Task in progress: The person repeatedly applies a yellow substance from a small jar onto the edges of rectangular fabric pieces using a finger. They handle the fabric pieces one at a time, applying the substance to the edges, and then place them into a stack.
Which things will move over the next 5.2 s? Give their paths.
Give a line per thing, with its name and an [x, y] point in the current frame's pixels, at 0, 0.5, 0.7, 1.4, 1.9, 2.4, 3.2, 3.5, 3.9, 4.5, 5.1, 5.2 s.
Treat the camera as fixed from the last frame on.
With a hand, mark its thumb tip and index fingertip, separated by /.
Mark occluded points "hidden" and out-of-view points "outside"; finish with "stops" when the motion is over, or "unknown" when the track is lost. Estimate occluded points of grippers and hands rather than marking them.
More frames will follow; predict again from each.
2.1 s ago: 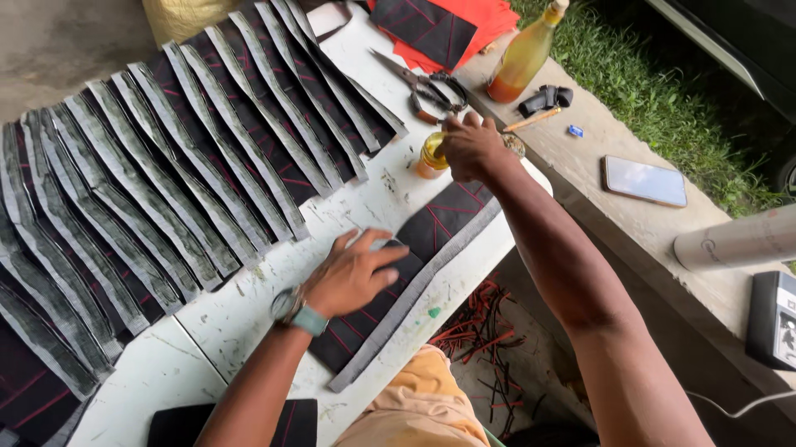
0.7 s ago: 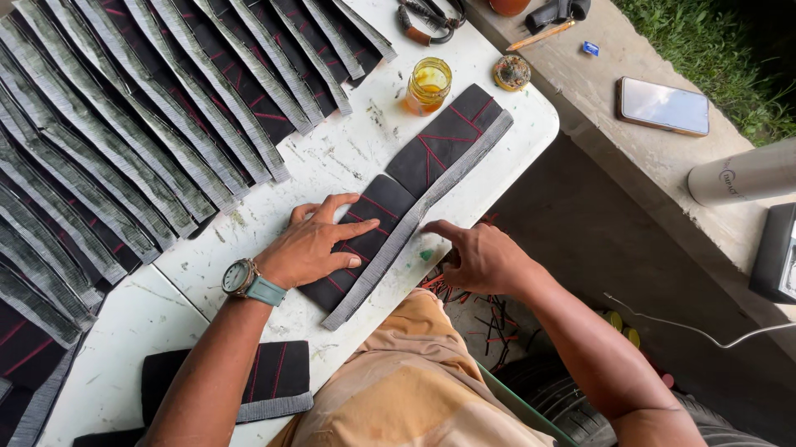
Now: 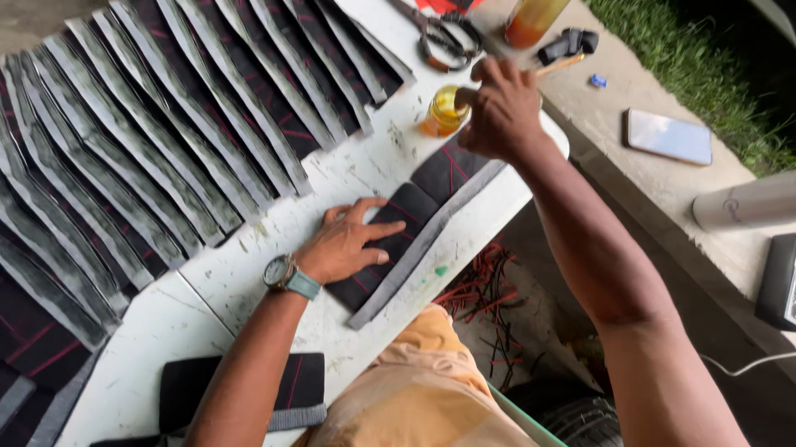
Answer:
black fabric piece with red lines and grey edge: [420, 221] [427, 209] [434, 201] [439, 199] [440, 200] [438, 198] [434, 198] [435, 199] [438, 197] [426, 203] [437, 196] [435, 195]
right hand: [473, 132]/[462, 109] [458, 129]/[453, 114] [457, 121]/[454, 103] [464, 286]/[452, 213] [427, 340]/[401, 275] [406, 339]/[387, 286] [442, 305]/[418, 243] [422, 316]/[385, 288] [414, 342]/[392, 311] [456, 123]/[451, 101] [433, 304]/[396, 278] [452, 267]/[420, 237]

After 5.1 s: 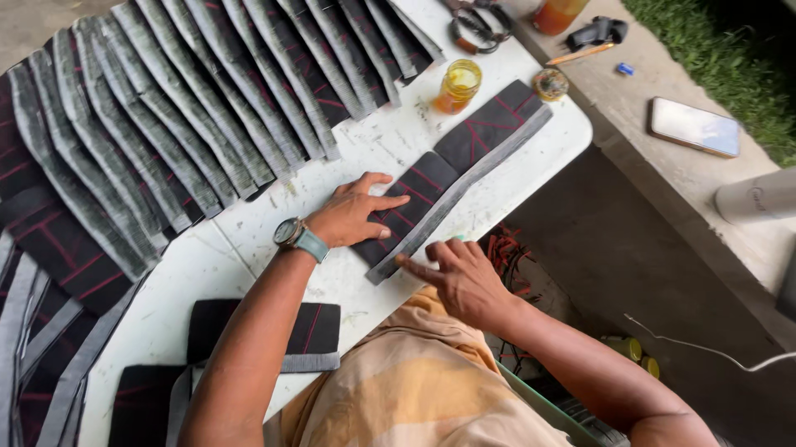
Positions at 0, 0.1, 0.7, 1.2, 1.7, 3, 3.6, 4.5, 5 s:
black fabric piece with red lines and grey edge: [449, 174] [446, 172] [452, 171] [454, 169] [251, 230] outside stops
bunch of black fabric pieces with grey edges: [44, 366] [44, 366] [44, 366] [44, 366] [44, 366] [44, 366] outside outside outside
left hand: [386, 236]/[407, 202] [383, 237]/[404, 202] [385, 231]/[380, 187] [386, 232]/[374, 187] [186, 209]/[213, 148] outside [41, 380]/outside [95, 382]/outside outside
right hand: [443, 281]/[407, 254] [462, 246]/[431, 215] [548, 169]/[513, 139] [545, 152]/[535, 121] [566, 181]/[582, 142] [467, 229]/[486, 193] [459, 236]/[474, 191] [96, 316]/outside [122, 292]/outside

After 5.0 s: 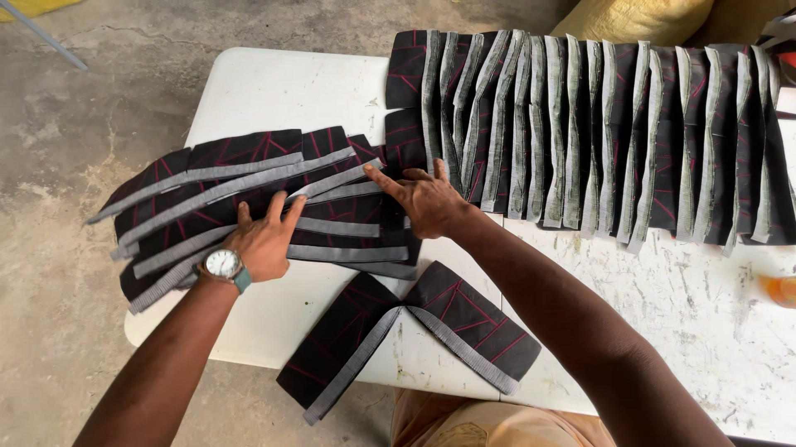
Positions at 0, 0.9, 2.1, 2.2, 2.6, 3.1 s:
bunch of black fabric pieces with grey edges: [280, 236] [273, 226] [367, 338] stops
small bunch of black fabric pieces with grey edges: [218, 176] [218, 176] [213, 217] [223, 218] [227, 190] [475, 336]
left hand: [273, 254]/[297, 198] [229, 234]/[245, 196] [264, 244]/[224, 164] [260, 236]/[223, 178] [217, 203]/[205, 182] [496, 379]/[492, 304]
right hand: [422, 218]/[368, 167] [405, 322]/[442, 222] [532, 345]/[550, 291] [534, 278]/[576, 216] [504, 347]/[514, 270] [654, 331]/[659, 293]

